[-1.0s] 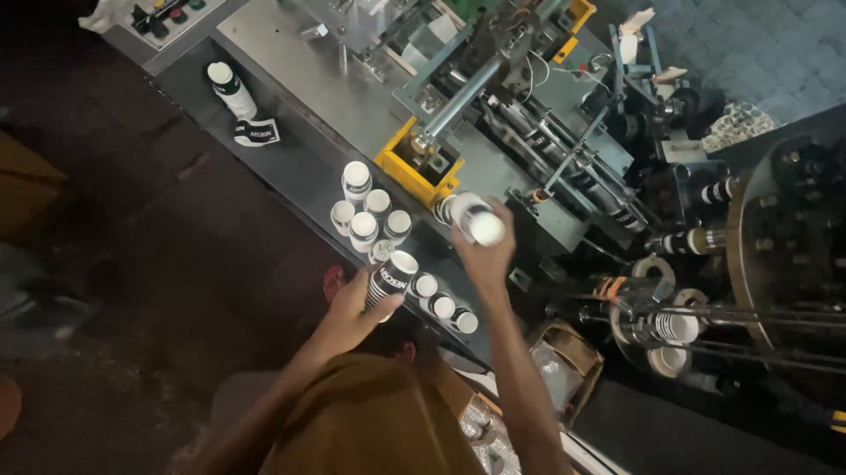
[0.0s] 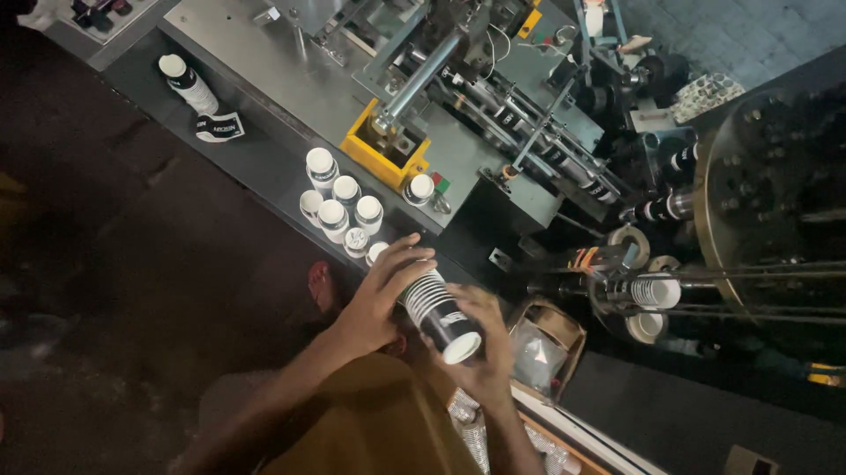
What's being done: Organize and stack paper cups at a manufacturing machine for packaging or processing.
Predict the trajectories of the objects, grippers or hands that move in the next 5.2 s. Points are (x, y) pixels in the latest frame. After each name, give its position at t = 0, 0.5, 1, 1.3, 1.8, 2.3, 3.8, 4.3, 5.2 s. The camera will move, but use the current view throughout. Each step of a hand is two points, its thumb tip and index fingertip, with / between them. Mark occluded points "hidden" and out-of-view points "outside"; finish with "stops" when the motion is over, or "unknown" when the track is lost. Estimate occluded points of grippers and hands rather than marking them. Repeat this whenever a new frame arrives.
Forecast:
stack of black-and-white paper cups: (436, 311) (436, 320) (428, 329) (444, 295) (449, 291) (477, 253) (450, 241) stops
black-and-white paper cup: (419, 189) (419, 189) (419, 189) (419, 189) (419, 189) (417, 183) (116, 49) (114, 54) (139, 49)
left hand: (423, 315)/(432, 264) (430, 336)/(440, 283) (434, 336)/(444, 275) (442, 342)/(436, 300) (436, 325)/(430, 263) (433, 235)/(427, 184) (126, 67)/(103, 29) (128, 66)/(114, 30) (94, 37)/(73, 7)
right hand: (426, 340)/(460, 299) (433, 343)/(519, 269) (431, 352)/(502, 262) (438, 315)/(454, 269) (430, 317)/(446, 270) (454, 265)/(466, 247) (387, 169)/(396, 151) (395, 167)/(402, 154) (398, 178)/(406, 165)

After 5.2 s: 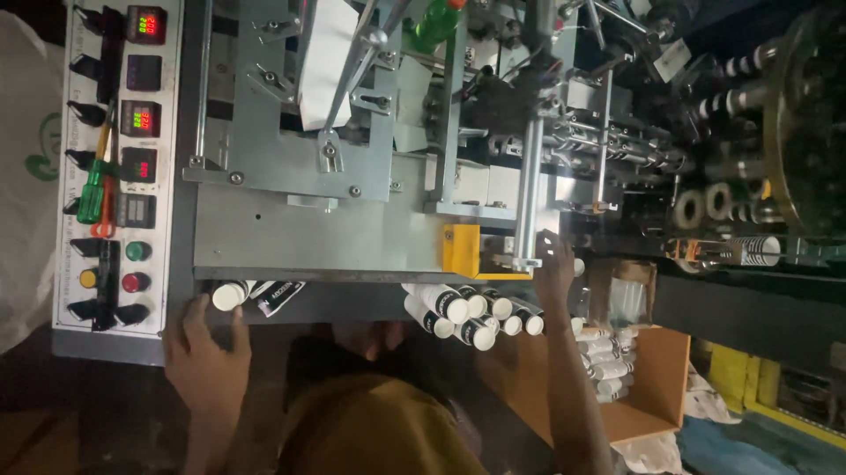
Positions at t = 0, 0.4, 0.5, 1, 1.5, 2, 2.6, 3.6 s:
stack of black-and-white paper cups: (753, 249) (753, 249) (753, 249) (753, 249) outside (631, 328) (642, 343) (576, 244)
left hand: (240, 311)/(204, 298) (352, 334)/(344, 320) (388, 344)/(384, 330) (558, 380)/(558, 368) (612, 373)/(613, 361) (672, 339)/(658, 308) (668, 342)/(672, 324) (614, 408)/(597, 388)
right hand: (539, 250)/(543, 235) (547, 254)/(556, 233) (550, 252)/(562, 230) (726, 298)/(741, 285) (818, 274)/outside (693, 368)/(737, 342) (682, 376)/(707, 341) (581, 276)/(592, 254)

